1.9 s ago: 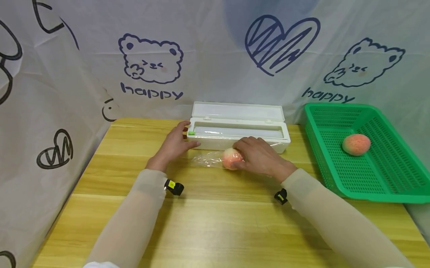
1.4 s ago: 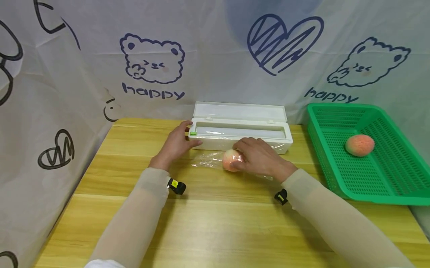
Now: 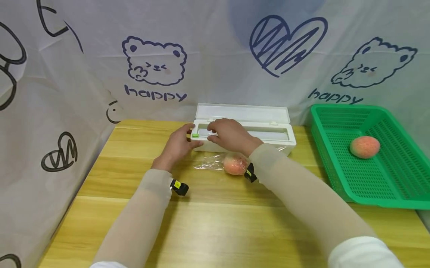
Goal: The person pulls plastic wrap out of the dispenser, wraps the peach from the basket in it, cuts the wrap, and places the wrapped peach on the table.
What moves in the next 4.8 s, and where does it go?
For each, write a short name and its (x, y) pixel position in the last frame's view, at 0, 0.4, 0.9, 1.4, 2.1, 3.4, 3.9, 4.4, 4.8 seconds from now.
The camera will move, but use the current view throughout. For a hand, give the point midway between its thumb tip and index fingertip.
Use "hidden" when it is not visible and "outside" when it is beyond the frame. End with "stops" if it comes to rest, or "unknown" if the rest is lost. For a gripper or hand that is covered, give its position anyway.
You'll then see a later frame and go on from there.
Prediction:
small green cutter slider: (195, 136) (195, 136) (193, 137) (193, 136) hidden (235, 137) (256, 138) (276, 139) (286, 139)
right hand: (207, 134) (196, 132) (193, 134) (195, 135) (198, 136) (233, 138) (252, 139) (271, 140) (283, 142)

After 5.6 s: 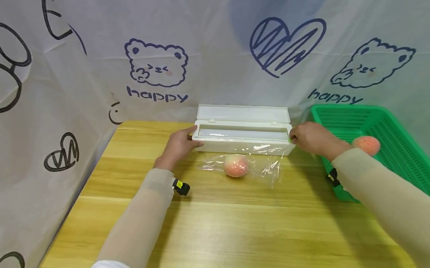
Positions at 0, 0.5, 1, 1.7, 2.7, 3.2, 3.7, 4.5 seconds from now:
pink and yellow peach: (236, 165) (234, 168) (236, 167) (239, 169) (240, 173) (237, 174) (240, 172) (238, 176)
clear plastic wrap sheet: (242, 164) (227, 164) (229, 162) (240, 167) (245, 173) (237, 175) (241, 173) (251, 180)
left hand: (199, 134) (199, 133) (199, 135) (228, 160) (236, 167) (235, 167) (237, 160) (236, 172)
right hand: (288, 143) (230, 167) (235, 166) (238, 165) (240, 158) (237, 172) stops

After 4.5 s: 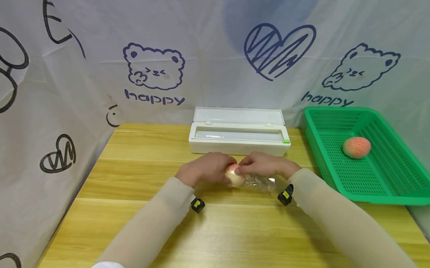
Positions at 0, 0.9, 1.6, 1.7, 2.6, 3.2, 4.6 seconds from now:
pink and yellow peach: (234, 176) (227, 177) (228, 177) (228, 177) (228, 174) (225, 171) (228, 176)
clear plastic wrap sheet: (247, 181) (243, 172) (244, 173) (244, 173) (244, 170) (241, 163) (243, 166)
right hand: (234, 170) (265, 153) (269, 156) (270, 155) (267, 158) (270, 149) (265, 147)

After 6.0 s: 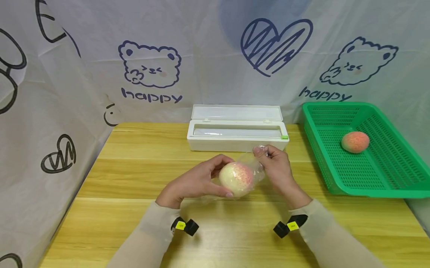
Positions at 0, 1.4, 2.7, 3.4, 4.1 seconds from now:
clear plastic wrap sheet: (246, 174) (243, 178) (238, 170) stops
left hand: (233, 177) (237, 176) (232, 168) (233, 169) (232, 165)

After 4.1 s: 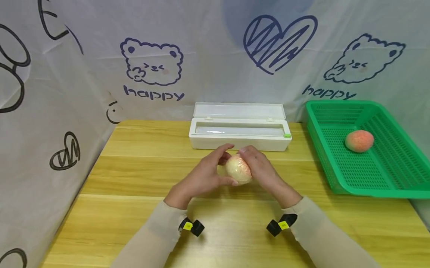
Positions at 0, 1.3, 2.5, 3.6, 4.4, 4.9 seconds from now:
pink and yellow peach: (239, 169) (232, 163) (227, 159) (214, 146) (208, 142) (211, 146)
clear plastic wrap sheet: (239, 170) (232, 172) (230, 164) (220, 148) (227, 148) (230, 149)
left hand: (234, 163) (230, 161) (228, 161) (218, 146) (211, 141) (215, 145)
right hand: (237, 151) (235, 150) (228, 149) (248, 142) (249, 150) (248, 146)

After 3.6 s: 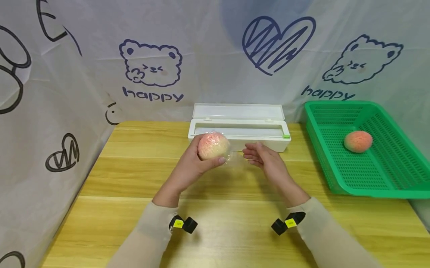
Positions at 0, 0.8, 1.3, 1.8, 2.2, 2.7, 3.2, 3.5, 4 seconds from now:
pink and yellow peach: (213, 147) (207, 143) (210, 148) (213, 153) (214, 157) (221, 164) (232, 171) (236, 175) (241, 179)
clear plastic wrap sheet: (219, 149) (226, 149) (230, 150) (232, 152) (232, 155) (235, 162) (236, 171) (238, 173) (242, 177)
left hand: (217, 147) (211, 142) (215, 146) (215, 151) (217, 154) (223, 160) (233, 166) (236, 171) (235, 176)
right hand: (247, 143) (249, 151) (248, 147) (255, 146) (255, 145) (250, 146) (240, 151) (238, 155) (238, 156)

